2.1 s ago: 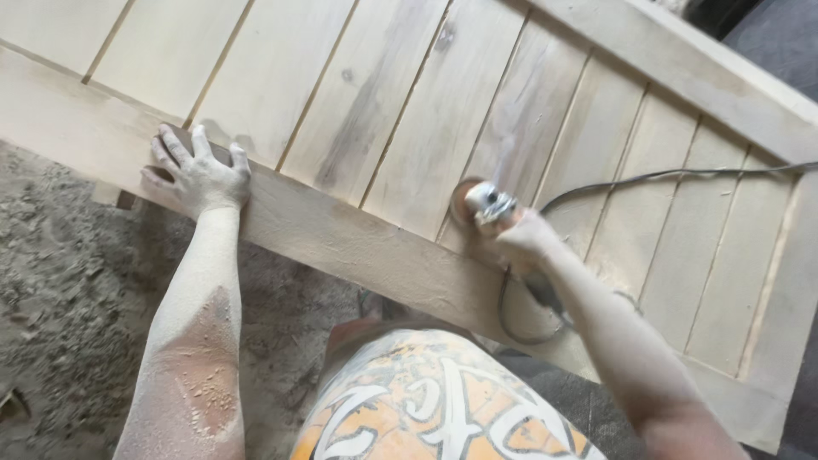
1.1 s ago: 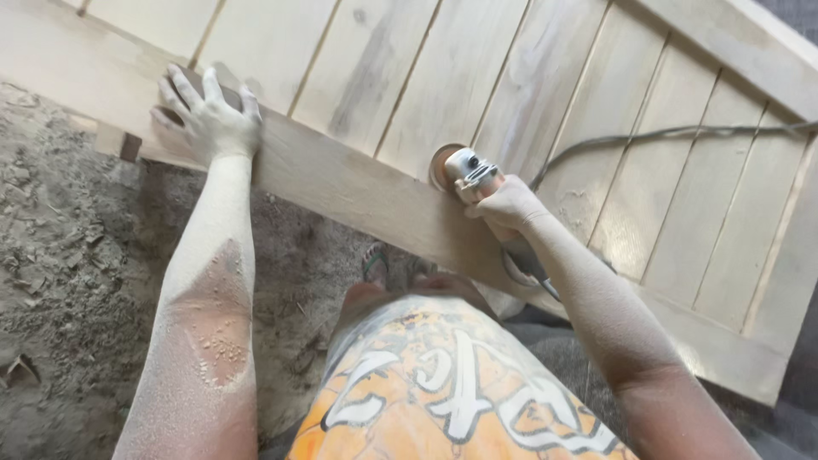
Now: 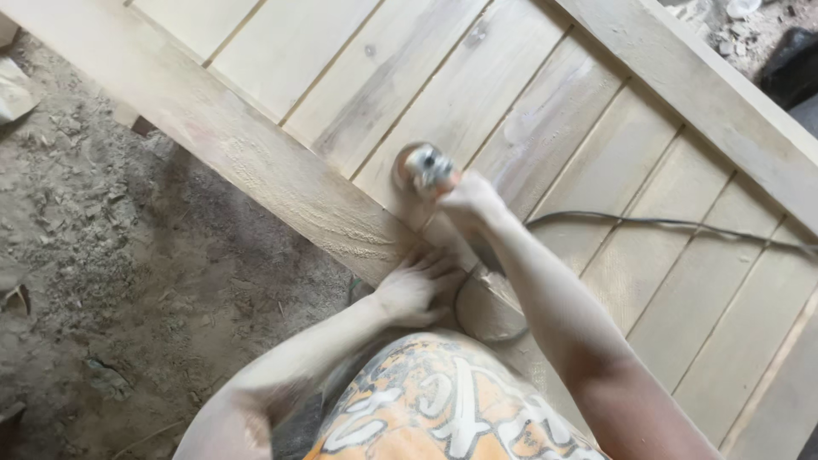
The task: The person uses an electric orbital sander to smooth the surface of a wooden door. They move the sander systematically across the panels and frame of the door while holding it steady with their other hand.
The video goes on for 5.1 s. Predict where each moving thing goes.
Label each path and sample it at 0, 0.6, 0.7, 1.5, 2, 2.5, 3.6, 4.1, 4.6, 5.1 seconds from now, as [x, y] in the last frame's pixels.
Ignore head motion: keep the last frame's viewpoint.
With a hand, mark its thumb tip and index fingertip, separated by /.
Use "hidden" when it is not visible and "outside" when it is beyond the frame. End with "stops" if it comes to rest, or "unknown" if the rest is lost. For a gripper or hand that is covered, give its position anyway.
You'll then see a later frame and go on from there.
orange electric sander: [447, 199] outside outside [725, 417] [562, 301] [590, 227] [532, 289] [557, 249] [579, 207] [533, 288]
black power cord: [626, 220] [549, 232] [578, 234] outside stops
left hand: [443, 312]/[457, 272] [537, 245]/[545, 230] [585, 237]/[593, 232] [533, 322]/[534, 304] [330, 170]/[295, 138] [318, 157]/[277, 127] [319, 151]/[282, 121] stops
right hand: [431, 202]/[440, 194] outside outside [693, 415]/[707, 388] [541, 307]/[548, 288] [568, 233]/[579, 223] [512, 302]/[522, 279] [536, 262]/[546, 241] [566, 215]/[569, 207] [516, 304]/[525, 285]

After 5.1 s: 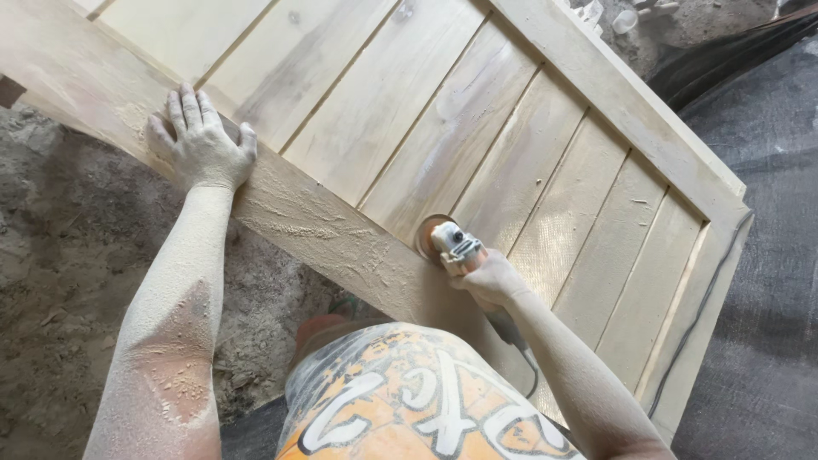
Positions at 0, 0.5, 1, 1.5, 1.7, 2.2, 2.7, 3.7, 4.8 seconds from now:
orange electric sander: [469, 266] [450, 253] [444, 200] [437, 245] [415, 223] [470, 134] [522, 72] [481, 187] [553, 93]
right hand: [454, 283]/[462, 264] [433, 271]/[441, 249] [424, 205]/[436, 194] [417, 257]/[426, 239] [398, 240]/[405, 219] [450, 140]/[457, 130] [499, 71]/[503, 61] [466, 202]/[472, 193] [531, 91]/[538, 82]

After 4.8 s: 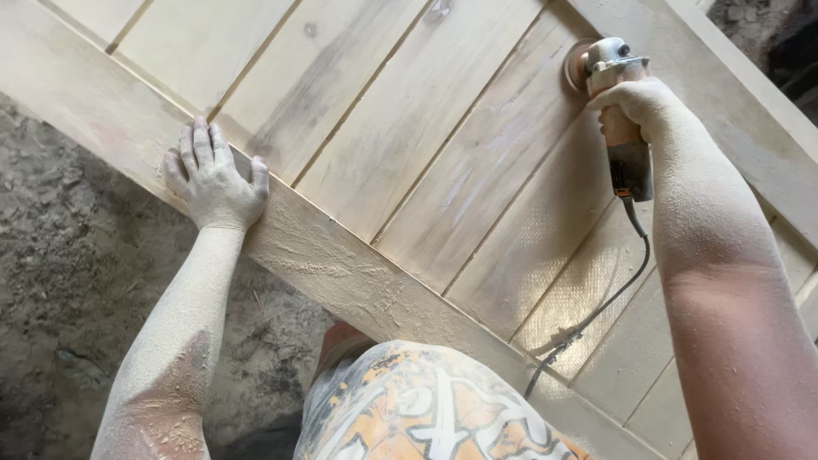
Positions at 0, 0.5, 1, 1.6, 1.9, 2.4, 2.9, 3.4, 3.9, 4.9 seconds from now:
orange electric sander: [619, 112] [503, 226] [520, 189] [606, 99] [577, 175] [506, 248] [585, 140] [579, 141] [464, 241] [510, 190]
left hand: [253, 158]/[208, 125] [250, 160]/[208, 126] [250, 157]/[213, 125] [251, 160]/[212, 128] [251, 159]/[214, 125] [250, 158]/[213, 126] [253, 156]/[217, 125] [255, 153]/[220, 120] [251, 142]/[215, 109] [253, 151]/[221, 120]
right hand: [589, 110]/[601, 95] [473, 241]/[490, 212] [500, 213]/[508, 183] [577, 101]/[588, 83] [554, 185]/[558, 176] [482, 263]/[484, 245] [560, 147]/[565, 132] [551, 142]/[566, 115] [458, 273]/[462, 242] [483, 193]/[493, 178]

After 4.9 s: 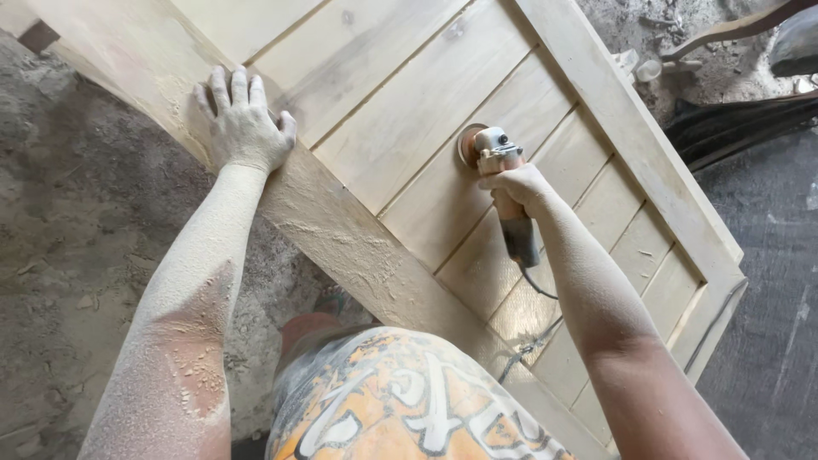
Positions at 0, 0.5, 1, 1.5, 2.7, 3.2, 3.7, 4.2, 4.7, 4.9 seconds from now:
orange electric sander: [504, 187] [485, 190] [557, 118] [589, 133] [557, 228] [606, 163] [556, 153] [498, 214] [572, 120] [561, 120]
right hand: [482, 185]/[489, 176] [467, 209]/[469, 195] [535, 117]/[541, 108] [569, 132]/[575, 124] [536, 238]/[543, 222] [587, 160]/[593, 151] [538, 160]/[541, 154] [489, 235]/[488, 222] [551, 115]/[559, 105] [537, 121]/[545, 106]

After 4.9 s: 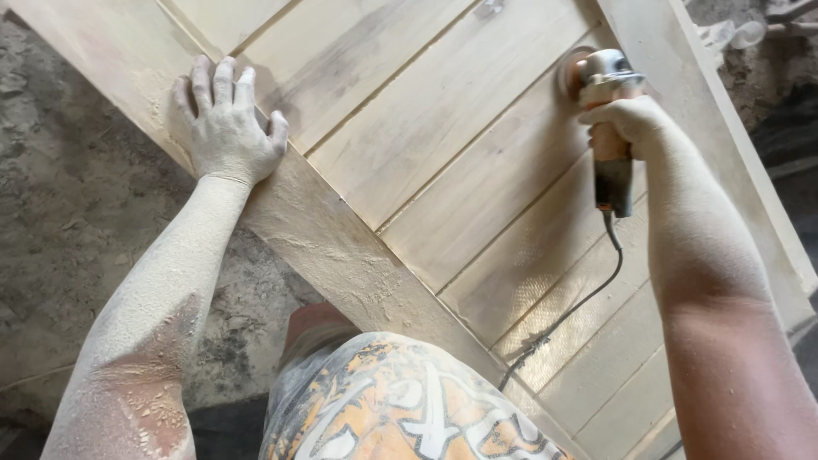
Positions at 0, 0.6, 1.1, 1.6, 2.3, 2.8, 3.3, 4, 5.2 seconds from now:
orange electric sander: [611, 125] [480, 249] [585, 138] [592, 175] [544, 235] [647, 160] [659, 217] [563, 149] [628, 167]
right hand: [580, 125]/[594, 104] [464, 269]/[470, 243] [558, 147]/[567, 131] [563, 174]/[575, 146] [524, 252]/[531, 229] [624, 151]/[633, 140] [637, 198]/[652, 184] [537, 158]/[547, 147] [598, 162]/[610, 145]

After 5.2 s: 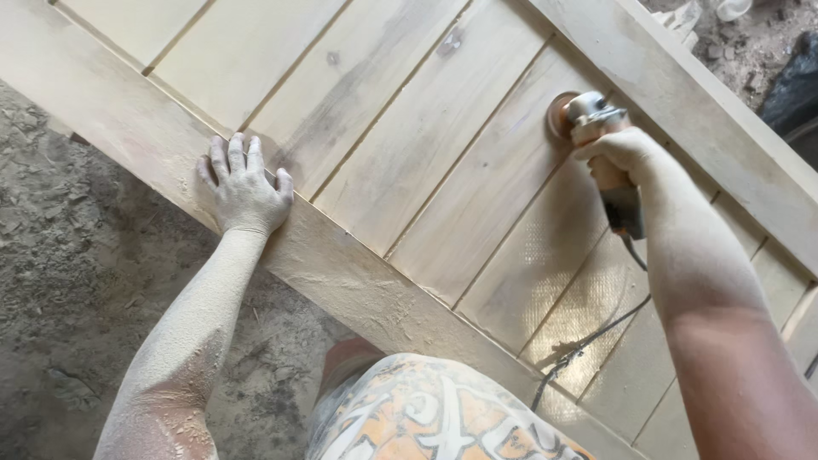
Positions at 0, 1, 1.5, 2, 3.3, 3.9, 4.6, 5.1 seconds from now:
orange electric sander: [606, 156] [468, 307] [462, 223] [571, 127] [524, 351] [503, 323] [555, 366] [494, 333]
left hand: [275, 172]/[248, 139] [275, 171]/[249, 139] [279, 172]/[252, 140] [275, 170]/[246, 138] [275, 169]/[251, 136] [316, 187]/[292, 161] [308, 188]/[286, 158] [307, 192]/[285, 163]
right hand: [576, 157]/[586, 140] [447, 324]/[460, 295] [448, 249]/[448, 221] [544, 114]/[557, 97] [502, 363]/[522, 333] [490, 336]/[494, 312] [538, 379]/[547, 362] [469, 349]/[483, 328]

